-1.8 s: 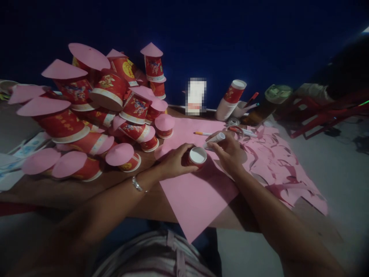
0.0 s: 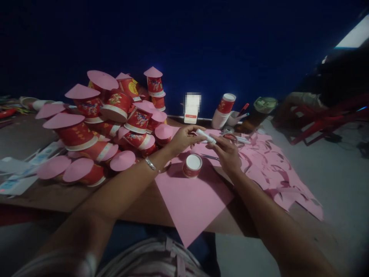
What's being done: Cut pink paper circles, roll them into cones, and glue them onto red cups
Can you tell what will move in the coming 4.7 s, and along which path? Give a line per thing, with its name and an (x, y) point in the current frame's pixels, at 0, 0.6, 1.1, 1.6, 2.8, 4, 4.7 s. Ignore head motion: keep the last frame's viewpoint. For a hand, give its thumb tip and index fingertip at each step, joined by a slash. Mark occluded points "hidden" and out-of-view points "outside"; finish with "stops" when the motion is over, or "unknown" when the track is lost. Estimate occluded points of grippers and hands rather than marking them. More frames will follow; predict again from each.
white glue tube: (206, 137) (207, 136) (210, 135) (208, 137) (201, 147) stops
left hand: (207, 138)/(204, 135) (207, 139)/(206, 135) (194, 151)/(202, 145) (196, 134)/(196, 133) (174, 157)/(182, 153) (156, 166)/(168, 154) (158, 168)/(166, 164)
right hand: (209, 143)/(208, 134) (209, 143)/(208, 135) (213, 139)/(213, 134) (214, 139)/(211, 139) (204, 152)/(204, 148) (211, 167)/(204, 162) (184, 192)/(176, 186)

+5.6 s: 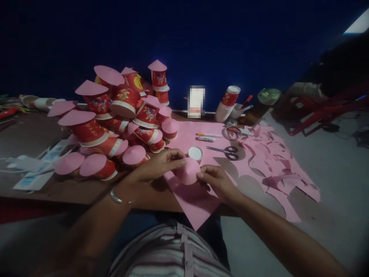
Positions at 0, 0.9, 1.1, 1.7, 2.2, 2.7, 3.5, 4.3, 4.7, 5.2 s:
pink paper cone: (189, 171) (195, 155) stops
left hand: (189, 163)/(186, 164) (191, 149)/(183, 153) (191, 150)/(184, 154) (190, 150)/(184, 153) (189, 149)/(183, 153) (189, 150)/(182, 153) (190, 145)/(187, 140) (191, 145)/(189, 143) (193, 145)/(190, 144) (194, 145)/(192, 145)
right hand: (195, 175)/(200, 182) (203, 151)/(207, 159) (203, 151)/(207, 159) (202, 153)/(206, 159) (202, 151)/(205, 159) (202, 151)/(205, 158) (198, 158)/(202, 139) (197, 158)/(199, 140) stops

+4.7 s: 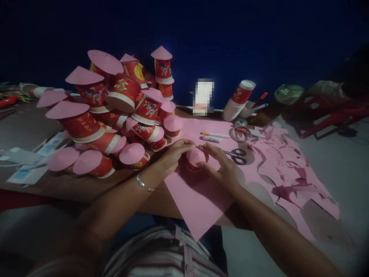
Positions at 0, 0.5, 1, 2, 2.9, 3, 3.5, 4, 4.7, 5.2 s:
left hand: (197, 146)/(194, 145) (198, 147)/(196, 145) (194, 146)/(192, 147) (196, 155)/(192, 148) (197, 159)/(199, 146) (197, 158)/(196, 141) (196, 148)/(195, 144) (200, 148)/(199, 144) (195, 153)/(194, 143) (202, 171)/(195, 149)
right hand: (201, 162)/(204, 141) (200, 162)/(204, 141) (201, 162)/(204, 141) (201, 161)/(208, 138) (203, 162)/(210, 138) (203, 162)/(212, 138) (202, 161)/(209, 137) (202, 162)/(210, 138) (218, 148)/(218, 134) (213, 150)/(214, 135)

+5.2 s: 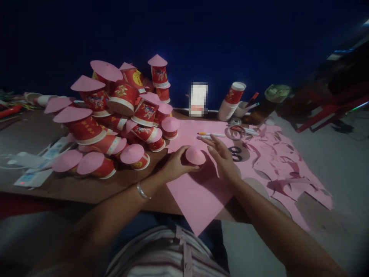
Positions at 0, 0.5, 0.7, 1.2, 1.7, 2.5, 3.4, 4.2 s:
small red paper cup: (194, 164) (194, 163) (194, 163) (192, 163) (190, 159) (190, 122) (181, 119) (181, 119)
pink paper cone: (195, 155) (194, 155) (194, 155) (192, 157) (192, 151) (190, 114) (180, 112) (180, 112)
left hand: (199, 168)/(193, 148) (193, 166)/(191, 151) (193, 168)/(191, 152) (192, 168)/(188, 159) (195, 164)/(186, 148) (189, 160)/(187, 150) (188, 159)/(188, 156) (180, 155)/(181, 146)
right hand: (208, 147)/(209, 133) (195, 160)/(204, 133) (195, 162)/(206, 132) (189, 161)/(190, 135) (200, 160)/(208, 128) (186, 126)/(192, 118) (187, 124)/(184, 119) (219, 165)/(212, 155)

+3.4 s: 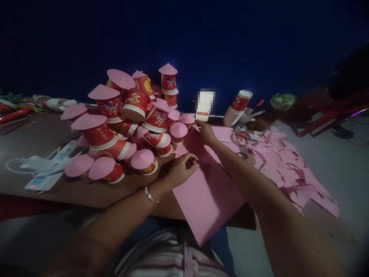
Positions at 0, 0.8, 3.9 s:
large pink paper sheet: (205, 191) (205, 191) (216, 179)
left hand: (197, 164)/(197, 162) (188, 161)/(189, 152) (194, 148)/(196, 150)
right hand: (194, 130)/(191, 124) (226, 171)/(218, 160) unknown

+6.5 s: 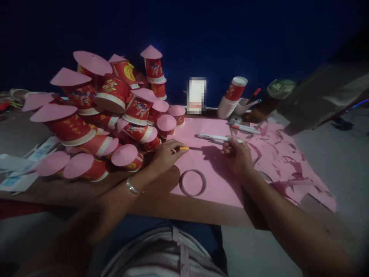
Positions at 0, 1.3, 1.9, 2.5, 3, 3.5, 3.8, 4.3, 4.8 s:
white marker with orange end: (225, 139) (219, 142) (216, 148) (205, 160) (206, 158) (205, 158) (204, 158) (204, 156) (195, 157)
orange marker cap: (184, 148) (198, 139) stops
left hand: (188, 149)/(187, 149) (191, 196)/(200, 172) (193, 196)/(197, 175) (195, 196)/(198, 192) (197, 194)/(201, 181) (198, 196)/(200, 176) stops
right hand: (229, 137)/(229, 140) (224, 140)/(224, 142) (218, 145)/(220, 146) (204, 159)/(206, 161) (205, 155)/(206, 158) (205, 156)/(206, 158) (204, 157)/(205, 159) (203, 152)/(206, 154) (192, 155)/(194, 156)

